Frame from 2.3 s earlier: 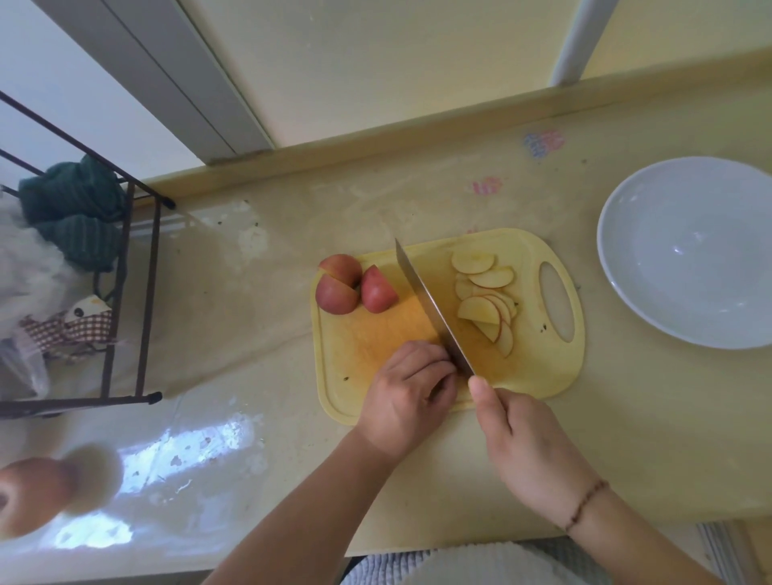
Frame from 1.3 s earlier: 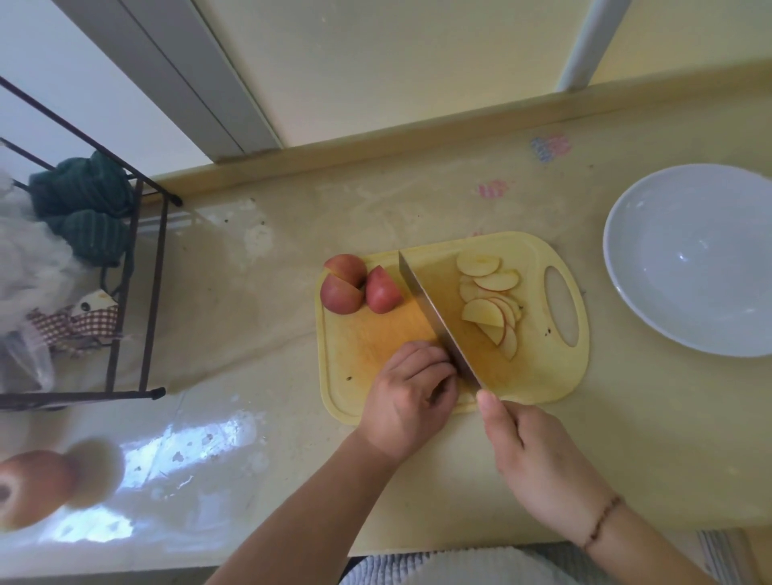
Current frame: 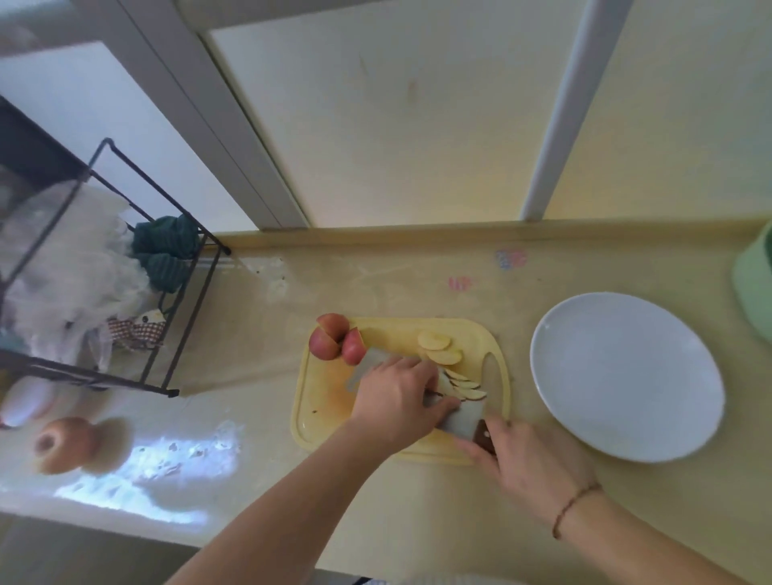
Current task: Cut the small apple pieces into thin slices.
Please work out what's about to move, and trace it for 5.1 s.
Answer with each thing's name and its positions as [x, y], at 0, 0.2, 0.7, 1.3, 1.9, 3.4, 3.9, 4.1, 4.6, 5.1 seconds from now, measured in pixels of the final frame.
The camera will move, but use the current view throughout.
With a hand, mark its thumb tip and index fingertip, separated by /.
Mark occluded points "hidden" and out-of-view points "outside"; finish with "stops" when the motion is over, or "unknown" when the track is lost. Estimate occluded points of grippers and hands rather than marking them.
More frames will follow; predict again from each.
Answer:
cleaver with wooden handle: [444, 408] [444, 420] [430, 434] [445, 451] [419, 401] [369, 403] [371, 402] [370, 401] [367, 389] [372, 385]
red apple quarter: [353, 347] [353, 347] [353, 347] [359, 360] [365, 373] [377, 415] stops
left hand: [458, 399]/[425, 391] [462, 389]/[434, 382] [464, 392]/[460, 373] [398, 350]/[393, 332] [374, 390]/[368, 347] [381, 416]/[381, 409] stops
right hand: [455, 445]/[481, 427] [454, 458]/[476, 433] [446, 460]/[474, 434] [481, 480]/[526, 499] [434, 445]/[471, 496] [378, 456]/[404, 508] [379, 458]/[402, 507] [382, 451]/[398, 505] [375, 439]/[396, 491] [381, 425]/[397, 480]

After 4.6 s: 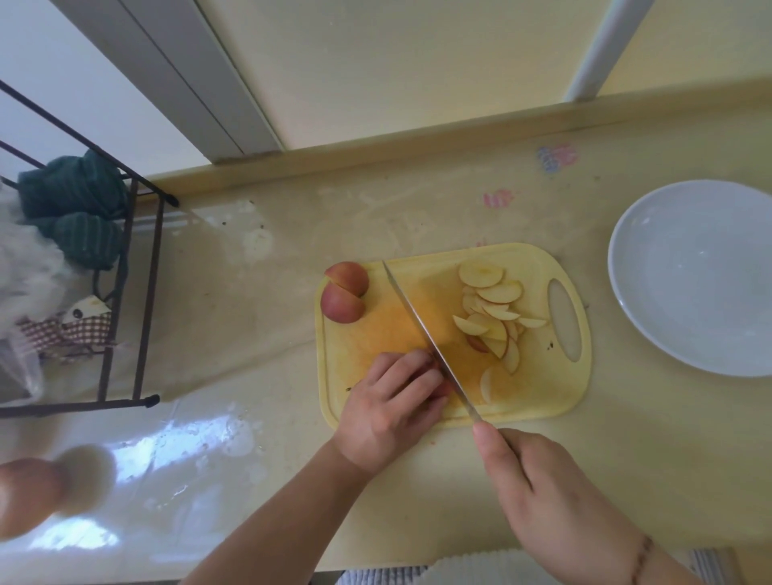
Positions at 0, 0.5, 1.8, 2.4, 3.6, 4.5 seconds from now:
cleaver with wooden handle: [439, 356] [436, 348] [437, 371] [437, 368] [445, 364] [448, 370]
right hand: [482, 427]/[512, 482] [472, 402]/[495, 460] [483, 430]/[498, 489] [488, 447]/[504, 494] [488, 432]/[508, 484] [493, 442]/[522, 498]

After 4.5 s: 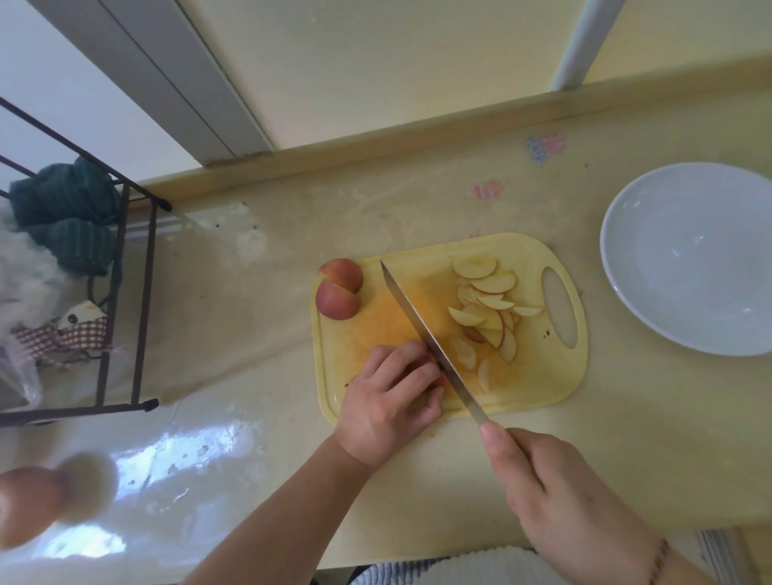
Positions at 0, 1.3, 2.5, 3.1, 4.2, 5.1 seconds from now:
cleaver with wooden handle: [443, 358] [448, 325] [433, 355] [450, 322] [425, 358] [424, 357]
right hand: [490, 427]/[522, 482] [484, 365]/[509, 426] [474, 419]/[498, 478] [485, 365]/[510, 427] [470, 425]/[496, 477] [472, 426]/[495, 479]

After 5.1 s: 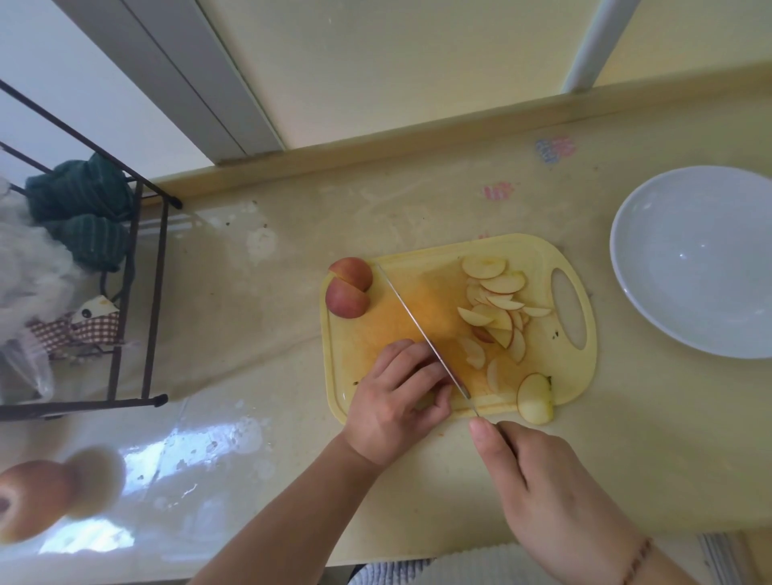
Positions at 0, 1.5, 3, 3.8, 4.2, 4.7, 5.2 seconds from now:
cleaver with wooden handle: [437, 355] [476, 311] [534, 319] [538, 314] [488, 358] [448, 332] [449, 341]
small bunch of oval apple slices: [536, 398] hidden [557, 388] [477, 294] stops
left hand: [445, 376]/[443, 362] [450, 377]/[441, 369] [556, 402]/[523, 379] [451, 322]/[443, 315] [447, 383]/[440, 357] [451, 364]/[445, 348] [452, 365]/[444, 355]
right hand: [486, 423]/[507, 477] [518, 355]/[546, 415] [610, 362]/[631, 364] [599, 355]/[623, 429] [542, 394]/[568, 449] [489, 380]/[522, 434] [499, 402]/[532, 458]

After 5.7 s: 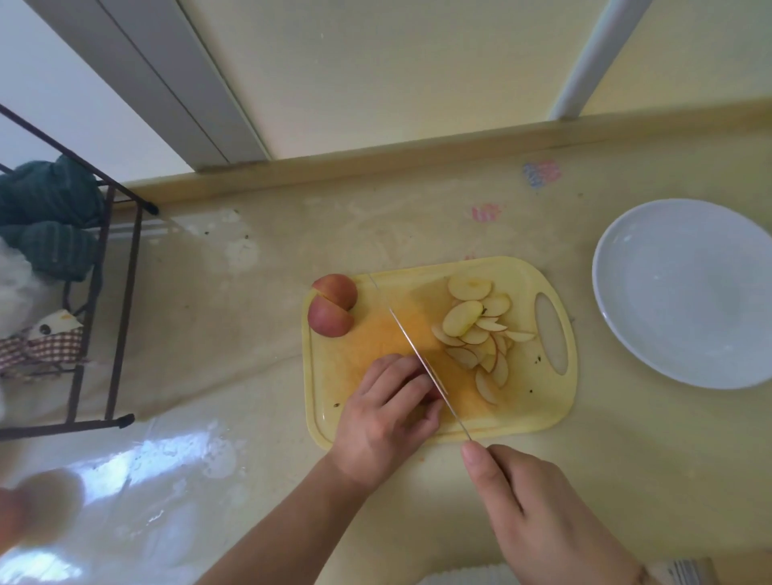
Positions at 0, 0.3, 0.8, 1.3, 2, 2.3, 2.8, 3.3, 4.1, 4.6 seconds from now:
cleaver with wooden handle: [431, 375] [432, 372] [421, 351] [430, 367] [439, 335] [427, 359] [419, 343] [427, 355] [454, 328] [429, 359]
right hand: [474, 449]/[500, 501] [474, 442]/[502, 494] [458, 422]/[475, 471] [468, 435]/[492, 490] [472, 380]/[497, 446] [470, 431]/[494, 487] [459, 414]/[475, 472] [459, 420]/[480, 478] [485, 365]/[511, 429] [479, 429]/[502, 485]

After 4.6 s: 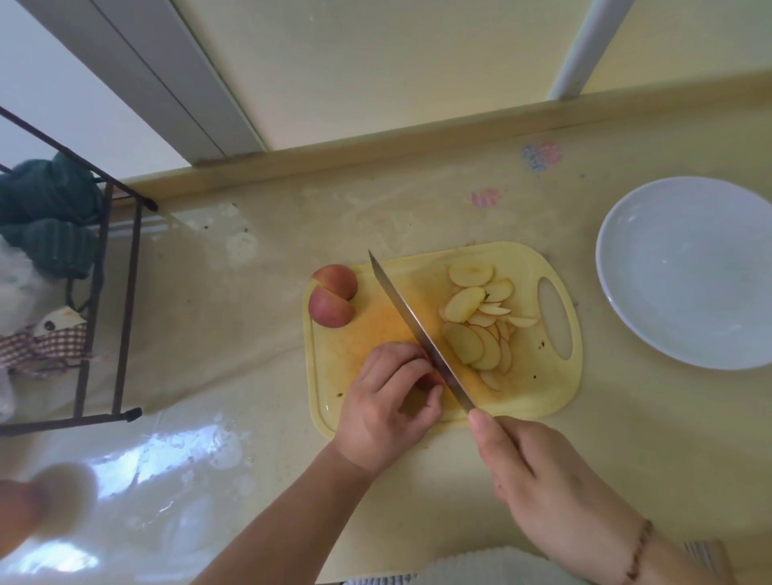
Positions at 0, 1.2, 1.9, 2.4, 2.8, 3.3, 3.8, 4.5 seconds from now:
cleaver with wooden handle: [428, 345] [424, 349] [422, 341] [424, 346] [440, 326] [449, 322] [424, 348] [423, 355]
right hand: [479, 414]/[505, 470] [467, 418]/[485, 474] [464, 410]/[485, 467] [455, 401]/[466, 453] [474, 368]/[495, 432] [487, 365]/[511, 421] [467, 420]/[488, 472] [466, 426]/[488, 480]

